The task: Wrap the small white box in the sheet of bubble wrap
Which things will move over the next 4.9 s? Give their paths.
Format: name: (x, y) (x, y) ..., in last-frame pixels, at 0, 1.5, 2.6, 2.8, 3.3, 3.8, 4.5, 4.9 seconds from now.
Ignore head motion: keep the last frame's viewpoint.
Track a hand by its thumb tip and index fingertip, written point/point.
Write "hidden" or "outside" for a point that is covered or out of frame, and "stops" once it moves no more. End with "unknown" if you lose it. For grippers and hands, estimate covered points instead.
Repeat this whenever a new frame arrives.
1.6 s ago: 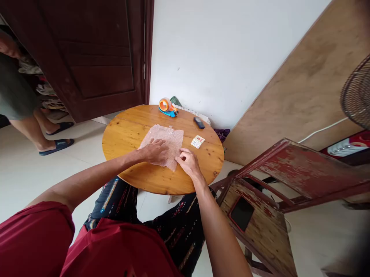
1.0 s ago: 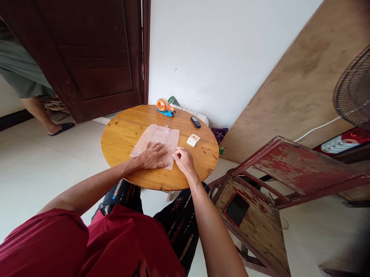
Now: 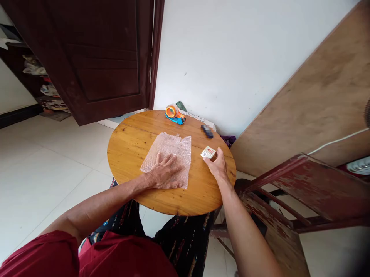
sheet of bubble wrap: (170, 158) (170, 155) (168, 149) (173, 151) (173, 150) (175, 151) (174, 148) (171, 149)
small white box: (208, 153) (172, 156) (171, 157) (173, 155) hidden hidden hidden hidden
left hand: (182, 186)/(183, 168) (162, 174)/(164, 156) (159, 167)/(160, 169) (164, 152)/(165, 154) (172, 154)/(168, 153) (173, 153)/(168, 154) (174, 154)/(174, 150) (153, 151)/(160, 146)
right hand: (206, 157)/(215, 148) (171, 161)/(174, 153) (177, 154)/(177, 147) (187, 151)/(181, 147) (180, 155)/(180, 157) (184, 153)/(183, 157) (173, 157)/(169, 155) (171, 160)/(167, 156)

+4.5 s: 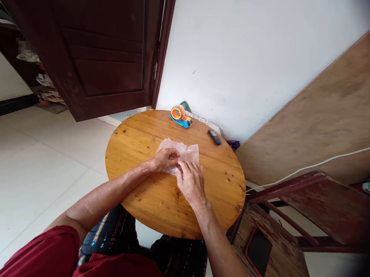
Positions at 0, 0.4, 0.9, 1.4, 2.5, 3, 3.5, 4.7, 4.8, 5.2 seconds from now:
sheet of bubble wrap: (179, 156) (175, 157) (174, 156) (180, 157) (188, 158) (183, 158) (182, 155) (183, 161) stops
left hand: (179, 162)/(179, 158) (156, 158)/(163, 152) (158, 163)/(153, 163) (169, 157)/(167, 157) (179, 169)/(181, 165) (183, 169)/(182, 167) (183, 170)/(183, 159) (180, 174)/(182, 160) (180, 174)/(181, 163) (180, 174)/(182, 158)
right hand: (178, 168)/(174, 164) (176, 170)/(171, 165) (175, 168)/(171, 163) (174, 167)/(173, 151) (190, 167)/(198, 155) (185, 165)/(186, 156) (186, 180)/(180, 156) (193, 162)/(192, 163) (191, 166)/(188, 166) (187, 168)/(181, 164)

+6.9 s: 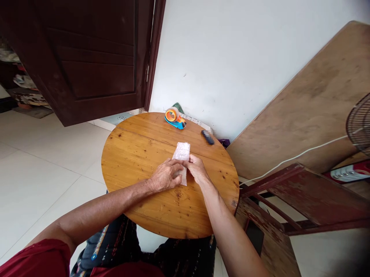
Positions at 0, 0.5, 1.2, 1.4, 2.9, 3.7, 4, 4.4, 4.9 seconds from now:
sheet of bubble wrap: (182, 161) (183, 162) (179, 175) (179, 170) (180, 169) (178, 169) (179, 169) (180, 171) (178, 172)
left hand: (179, 177)/(183, 172) (178, 175)/(180, 168) (178, 175)/(177, 171) (177, 174)/(180, 166) (175, 177)/(180, 173) (177, 177)/(179, 173) (177, 177)/(179, 173) (176, 176)/(179, 172) (176, 175)/(176, 156)
right hand: (179, 161)/(182, 160) (184, 165)/(184, 163) (181, 179)/(179, 167) (181, 171)/(180, 170) (184, 167)/(182, 172) (188, 165)/(186, 161) (182, 161)/(183, 162) (183, 167)/(186, 169) (181, 180)/(182, 170)

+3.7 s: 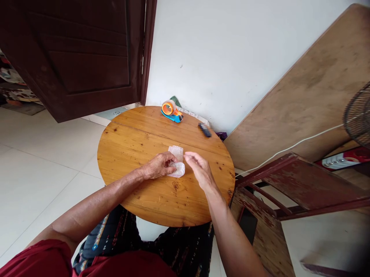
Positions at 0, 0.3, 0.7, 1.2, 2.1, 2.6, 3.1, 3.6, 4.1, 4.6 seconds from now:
left hand: (175, 169)/(177, 165) (175, 170)/(177, 166) (174, 168)/(177, 164) (174, 167)/(174, 149) (178, 174)/(179, 164) stops
right hand: (186, 157)/(184, 154) (180, 154)/(181, 154) (180, 159)/(184, 162) (179, 172)/(180, 162) (184, 159)/(182, 162) (182, 153)/(180, 153) (179, 166)/(179, 154) (180, 161)/(181, 155) (184, 157)/(182, 165) (180, 159)/(178, 161)

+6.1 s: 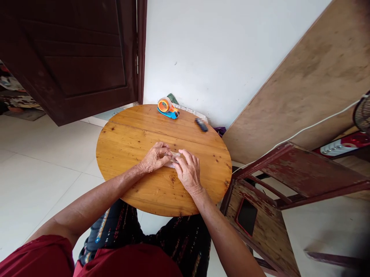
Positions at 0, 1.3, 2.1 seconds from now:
left hand: (171, 157)/(171, 157) (166, 150)/(168, 151) (168, 157)/(170, 150)
right hand: (174, 162)/(173, 158) (184, 157)/(180, 153) (177, 158)/(172, 157)

